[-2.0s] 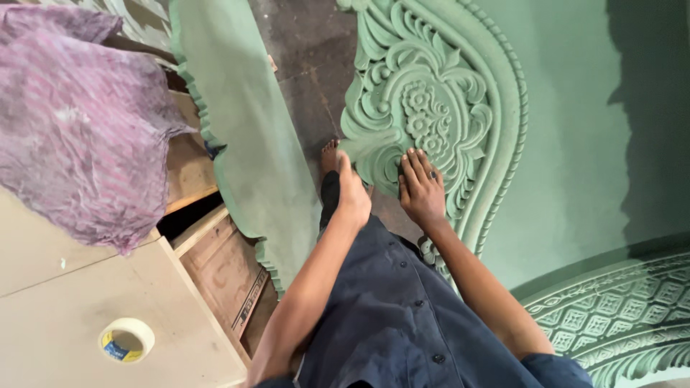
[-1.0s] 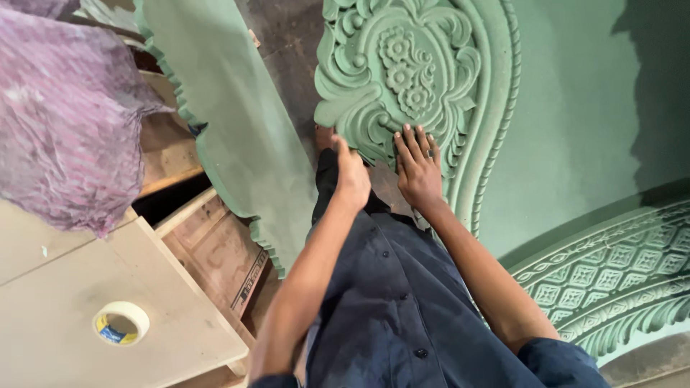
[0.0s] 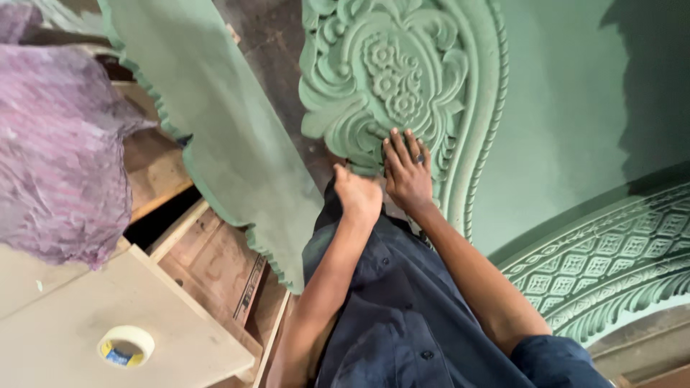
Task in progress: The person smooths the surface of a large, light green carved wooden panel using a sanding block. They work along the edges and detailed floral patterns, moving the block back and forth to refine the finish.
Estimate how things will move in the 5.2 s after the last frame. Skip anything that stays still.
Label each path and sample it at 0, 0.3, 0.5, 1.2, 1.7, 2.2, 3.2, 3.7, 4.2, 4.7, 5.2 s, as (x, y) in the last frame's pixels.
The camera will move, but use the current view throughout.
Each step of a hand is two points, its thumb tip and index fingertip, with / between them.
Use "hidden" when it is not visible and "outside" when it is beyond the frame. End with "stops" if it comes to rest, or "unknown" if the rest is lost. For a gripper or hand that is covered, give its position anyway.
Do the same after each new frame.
small green sanding block: (364, 171) (368, 172) (367, 172) (359, 176) (371, 173) (370, 169) (370, 177) (382, 184) (379, 186) (384, 188) (387, 183)
left hand: (336, 163)/(359, 142) (339, 164)/(360, 145) (340, 162)/(357, 143) (337, 166)/(356, 150) (348, 165)/(364, 147) (344, 165)/(363, 150) (341, 160)/(369, 149) (366, 167)/(378, 166) (371, 161)/(372, 158) (369, 163)/(373, 165) (360, 168)/(388, 167)
right hand: (390, 162)/(388, 142) (389, 163)/(388, 143) (389, 162)/(387, 140) (388, 164)/(386, 141) (390, 161)/(388, 139) (390, 160)/(389, 139) (391, 165)/(389, 141) (421, 187)/(429, 163) stops

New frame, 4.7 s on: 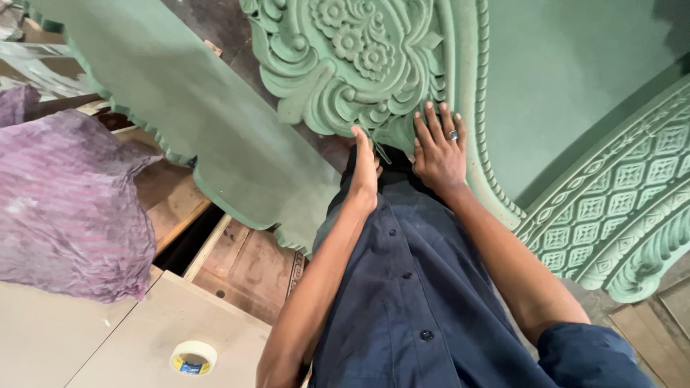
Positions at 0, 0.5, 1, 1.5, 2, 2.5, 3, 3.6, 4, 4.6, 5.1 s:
small green sanding block: (381, 152) (381, 146) (381, 148) (388, 148) (404, 156) (401, 152) (410, 160) (406, 157) (403, 155) (387, 165) (414, 170)
left hand: (354, 132)/(366, 132) (345, 140)/(379, 129) (350, 139)/(377, 123) (357, 144)/(387, 126) (366, 143)/(387, 127) (365, 145)/(382, 124) (380, 140)/(383, 127) (381, 143)/(369, 132) (411, 146)/(414, 136) (387, 178)/(382, 162) (425, 181)/(417, 170)
right hand: (419, 140)/(419, 113) (419, 139)/(419, 113) (418, 141)/(417, 114) (418, 138)/(418, 111) (437, 140)/(429, 120) (463, 145)/(465, 117) (466, 147)/(468, 119) stops

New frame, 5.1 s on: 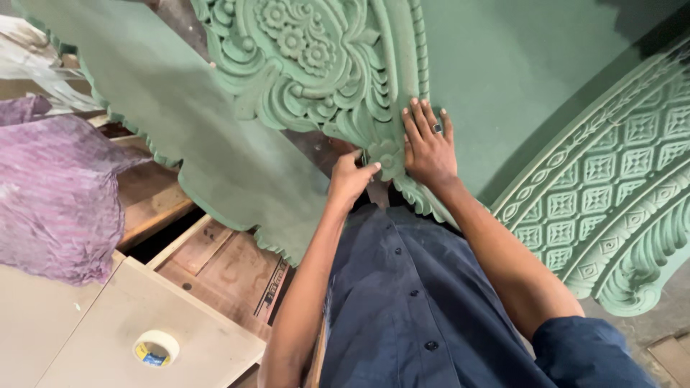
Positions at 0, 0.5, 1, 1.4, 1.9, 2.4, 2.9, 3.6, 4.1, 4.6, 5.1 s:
left hand: (373, 169)/(368, 159) (396, 169)/(388, 150) (374, 168)/(376, 148) (366, 171)/(372, 150) (378, 183)/(373, 154) (364, 174)/(362, 152) (352, 149)/(359, 159) (386, 170)/(385, 152) (394, 172)/(387, 154) (381, 183)/(377, 156) (367, 177)/(369, 151)

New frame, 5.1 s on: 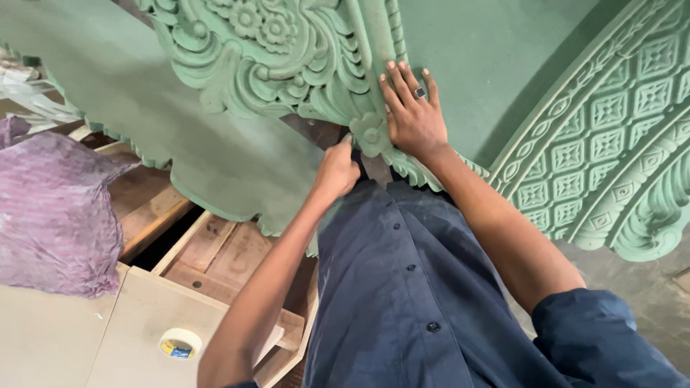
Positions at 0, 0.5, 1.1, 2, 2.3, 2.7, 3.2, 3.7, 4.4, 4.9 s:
small green sanding block: (354, 147) (353, 147) (346, 135) (352, 154) (352, 155) (337, 181) (366, 161) (365, 161) (369, 159) (372, 166)
left hand: (354, 158)/(353, 131) (368, 164)/(365, 133) (348, 136)/(344, 122) (337, 144)/(343, 135) (336, 146)/(340, 134) (347, 181)/(331, 162) (381, 169)/(377, 148) (380, 149)/(383, 141) (335, 152)/(365, 130) (341, 161)/(362, 139)

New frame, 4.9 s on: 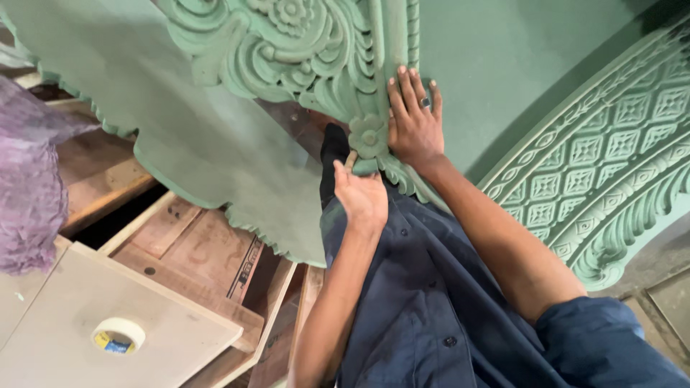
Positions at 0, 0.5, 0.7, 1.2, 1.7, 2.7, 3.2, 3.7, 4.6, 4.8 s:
small green sanding block: (365, 167) (371, 172) (369, 170) (370, 170) (359, 196) (367, 172) (379, 170) (376, 163) (378, 165) (376, 170)
left hand: (336, 156)/(359, 138) (339, 168)/(356, 162) (343, 166)/(359, 156) (342, 167)/(360, 158) (344, 196)/(350, 188) (371, 185)/(364, 167) (394, 180)/(385, 162) (400, 162)/(393, 153) (357, 149)/(378, 141) (364, 148)/(384, 143)

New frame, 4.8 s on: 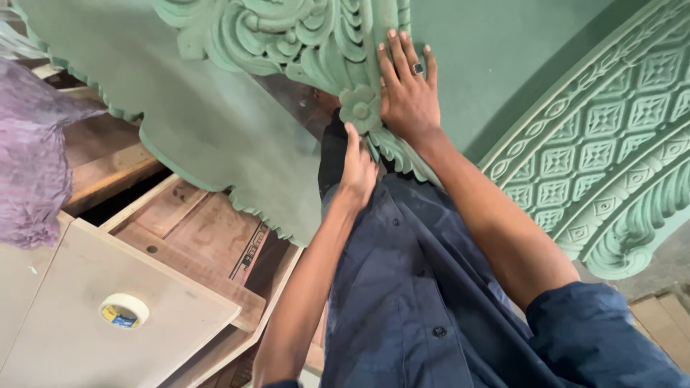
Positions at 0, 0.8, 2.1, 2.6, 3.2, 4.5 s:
small green sanding block: (369, 148) hidden (386, 165) (384, 161) (333, 171) (375, 152)
left hand: (353, 123)/(379, 120) (373, 135)/(376, 128) (401, 177)/(387, 139) (398, 181)/(373, 130) (335, 177)/(329, 152) (359, 147)/(365, 142)

